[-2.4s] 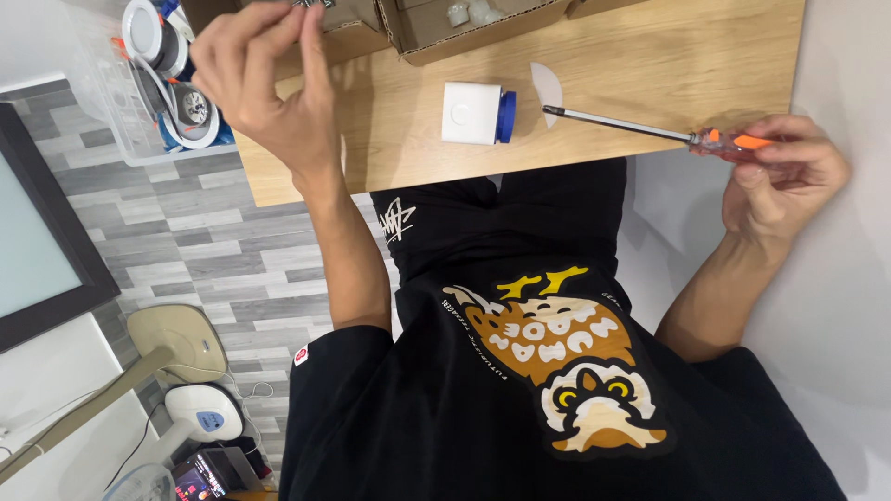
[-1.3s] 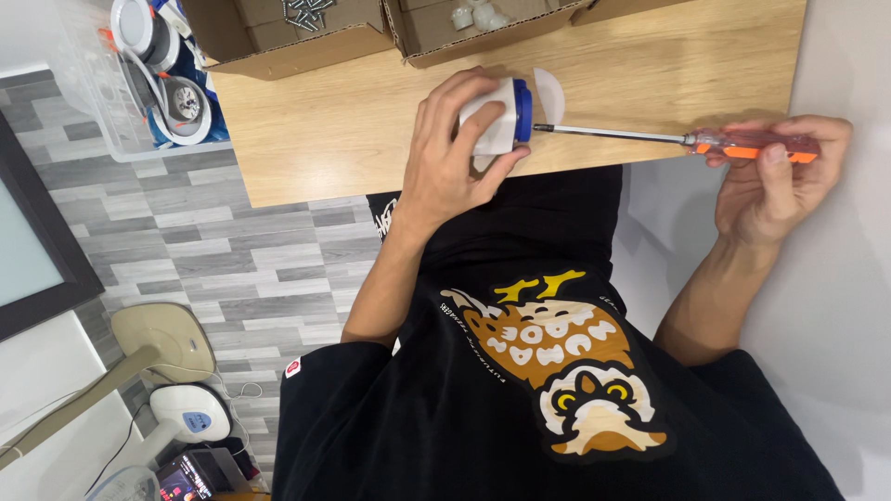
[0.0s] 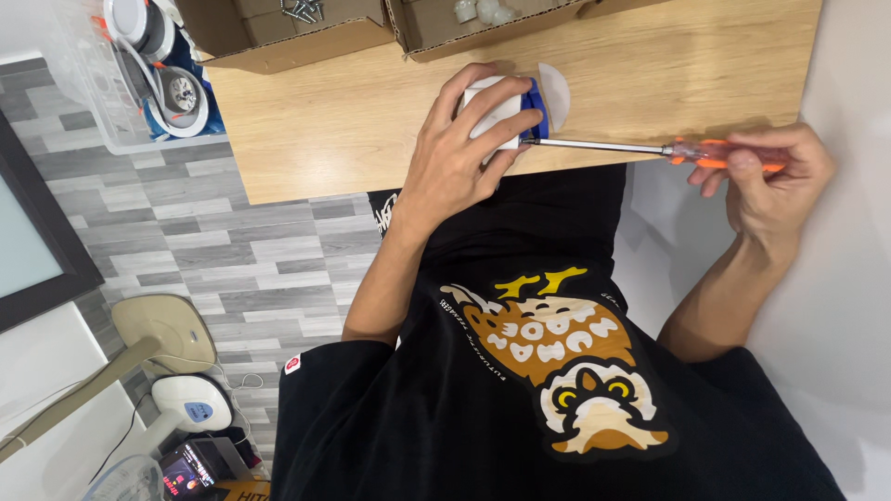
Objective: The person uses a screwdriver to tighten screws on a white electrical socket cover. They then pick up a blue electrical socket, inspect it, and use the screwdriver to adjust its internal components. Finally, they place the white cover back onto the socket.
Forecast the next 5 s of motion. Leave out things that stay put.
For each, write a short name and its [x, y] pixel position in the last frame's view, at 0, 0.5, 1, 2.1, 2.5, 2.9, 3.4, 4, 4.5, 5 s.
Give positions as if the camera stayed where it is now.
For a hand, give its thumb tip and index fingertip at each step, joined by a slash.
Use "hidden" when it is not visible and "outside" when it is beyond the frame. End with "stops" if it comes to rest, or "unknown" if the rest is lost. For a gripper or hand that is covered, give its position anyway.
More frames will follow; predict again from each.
right hand: [737, 152]/[739, 142] [751, 159]/[713, 132] [693, 173]/[730, 152] [704, 163]/[724, 148] [749, 137]/[715, 141] [706, 169]/[732, 154] [711, 162]/[721, 151] [712, 151]/[717, 143] [736, 143]/[713, 145] [703, 172]/[738, 153]

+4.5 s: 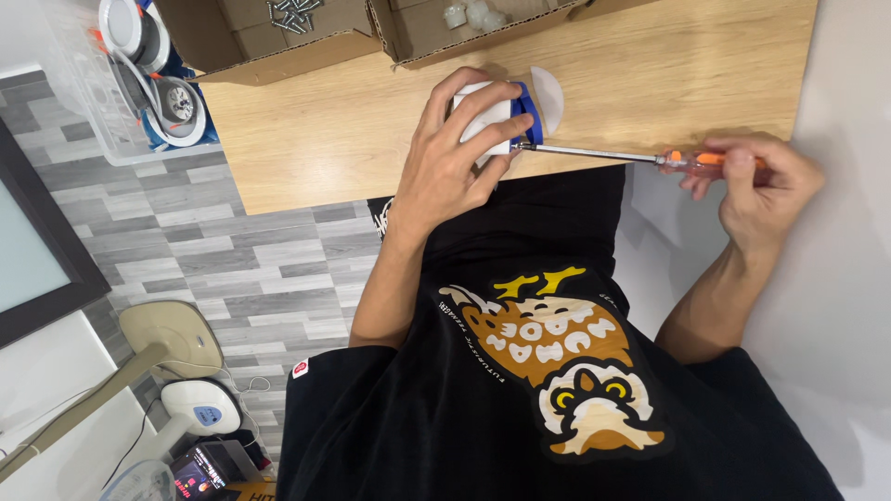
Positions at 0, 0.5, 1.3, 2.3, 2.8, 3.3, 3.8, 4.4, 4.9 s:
orange-handled screwdriver: [657, 160] [662, 157] [658, 157] [679, 160] [697, 118] [692, 110] [663, 118] [636, 82] [635, 88]
blue socket with flip lid and black back: [528, 114] [528, 114] [527, 114] [519, 119] [525, 132] [527, 137] [531, 133] [512, 132] [509, 140]
white socket housing: [483, 118] [484, 119] [484, 119] [481, 122] [487, 133] [496, 141] [504, 138] [513, 152] [523, 141]
small metal screw: [519, 146] [519, 147] [518, 147] [524, 152] [261, 9] hidden hidden hidden hidden
left hand: [510, 138]/[528, 120] [507, 142]/[527, 121] [508, 143]/[526, 122] [521, 151]/[520, 146] [264, 13]/[250, 25] [542, 186]/[530, 108] [540, 163]/[547, 94] [542, 156]/[530, 87] [548, 184]/[528, 125]
right hand: [732, 143]/[710, 144] [700, 172]/[735, 152] [738, 165]/[717, 137] [727, 180]/[751, 172] [732, 139]/[762, 142] [731, 127]/[758, 127] [672, 146]/[700, 151] [645, 113]/[664, 115] [566, 159]/[582, 141]

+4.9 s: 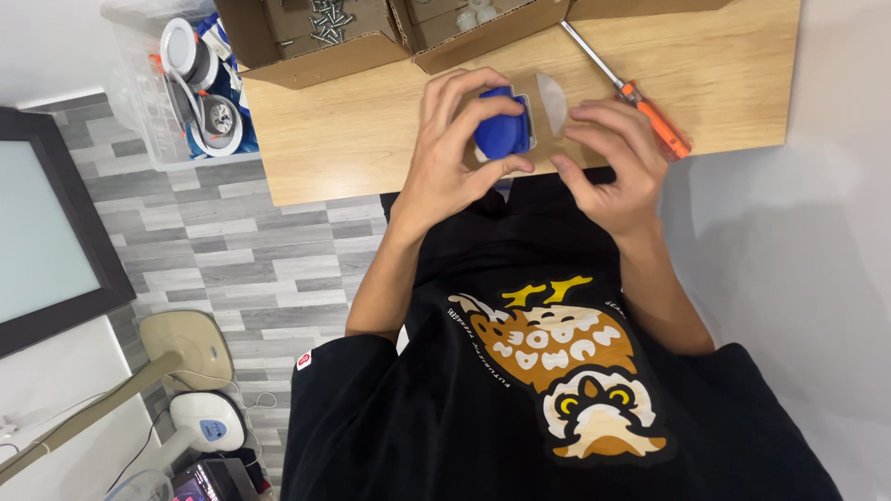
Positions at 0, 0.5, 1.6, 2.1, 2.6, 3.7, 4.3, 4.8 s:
orange-handled screwdriver: [624, 88] [624, 88] [624, 88] [591, 74] [746, 75] outside outside outside
blue socket with flip lid and black back: [501, 125] [513, 164] [351, 302] [160, 336] hidden hidden outside outside
white socket housing: [515, 128] [496, 134] stops
left hand: [537, 166]/[519, 113] [532, 210]/[505, 159] [338, 361]/[302, 280] [273, 390]/[105, 281] unknown
right hand: [554, 145]/[569, 129] [544, 142]/[534, 132] unknown

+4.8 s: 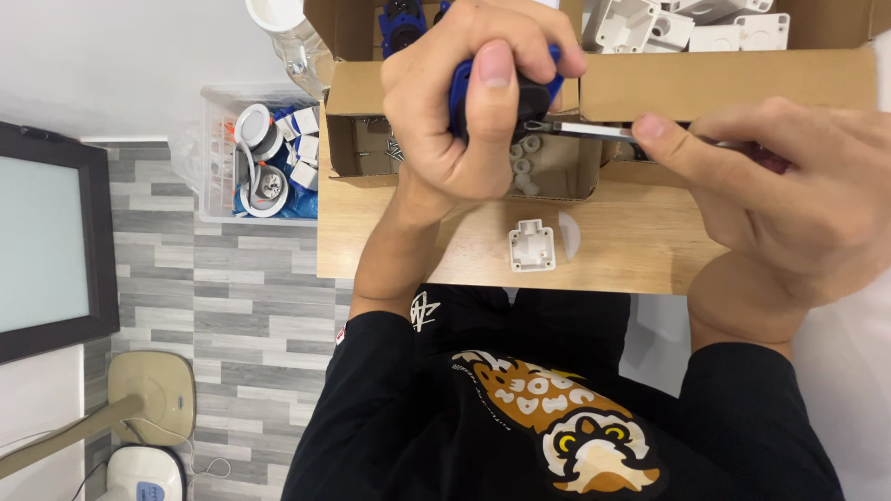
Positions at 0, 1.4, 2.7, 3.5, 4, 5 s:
orange-handled screwdriver: [682, 139] [728, 119] hidden [819, 182] hidden hidden
blue socket with flip lid and black back: [512, 95] [461, 75] [441, 30] [375, 76] [525, 42] [608, 82]
left hand: [498, 44]/[542, 77] [407, 27]/[476, 48] [402, 21]/outside [376, 183]/outside outside [576, 61]/[635, 43]
right hand: [692, 113]/[646, 129] [731, 86]/[626, 112] [707, 80]/[682, 84] [829, 98]/[869, 47] [719, 65]/[788, 26] [644, 133]/[666, 43]

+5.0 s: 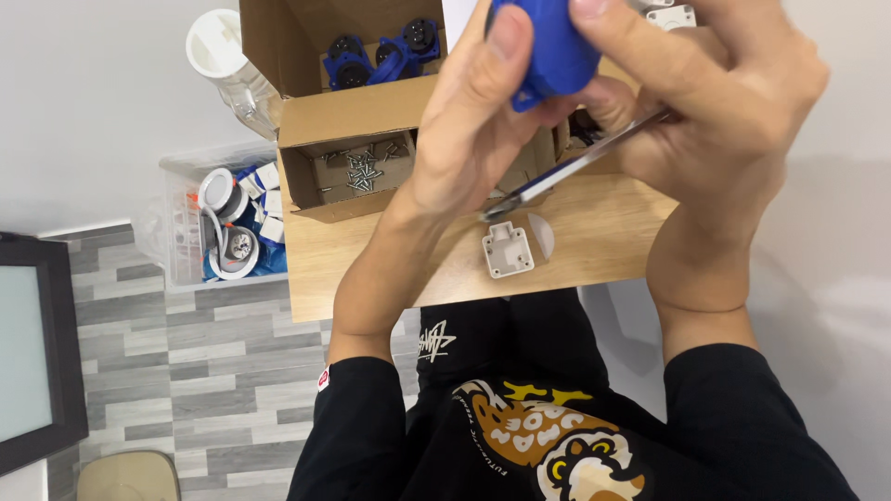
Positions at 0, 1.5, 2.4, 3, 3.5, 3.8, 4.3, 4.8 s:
orange-handled screwdriver: [633, 132] [738, 131] [667, 170] [680, 157] [680, 144] [712, 131] [710, 68] [683, 184]
blue socket with flip lid and black back: [546, 49] [553, 82] [561, 93] [577, 93] [565, 90] [573, 102] [568, 107] [557, 121]
left hand: [510, 26]/[563, 11] [503, 48]/[586, 5] [522, 85]/outside [562, 118]/outside [542, 115]/outside [532, 125]/outside [515, 140]/outside [521, 107]/outside
right hand: [589, 88]/[591, 7] [654, 132]/[615, 35] [544, 131]/[589, 69] [566, 136]/[619, 73] [572, 134]/[611, 61] [617, 187]/[613, 45] [792, 10]/[648, 35] [559, 188]/[587, 84]

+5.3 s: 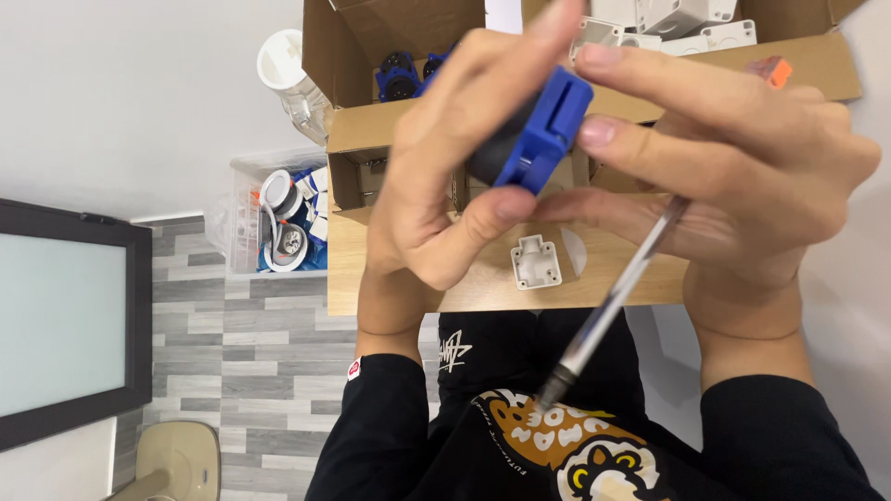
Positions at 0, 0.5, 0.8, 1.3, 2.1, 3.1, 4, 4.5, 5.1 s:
orange-handled screwdriver: [671, 216] [701, 197] [702, 198] [721, 186] [737, 205] [769, 207] [769, 198] [777, 205] [713, 191]
blue socket with flip lid and black back: [533, 132] [555, 131] [544, 124] [559, 100] [552, 118] [584, 117] [588, 108] [573, 110] [463, 97]
left hand: [516, 197]/[527, 21] [544, 125]/[568, 64] [522, 157]/[543, 27] [538, 158]/[564, 67] [529, 159]/[543, 47] [594, 176]/[573, 53] [572, 140]/[566, 62] [601, 155]/[565, 40] [521, 77]/[454, 39]
right hand: [540, 176]/[599, 129] [576, 149]/[617, 63] [568, 120]/[604, 84] [592, 140]/[641, 32] [606, 117]/[650, 85] [668, 136]/[660, 56] [661, 141]/[664, 13] [649, 126]/[648, 62] [592, 118]/[596, 72]

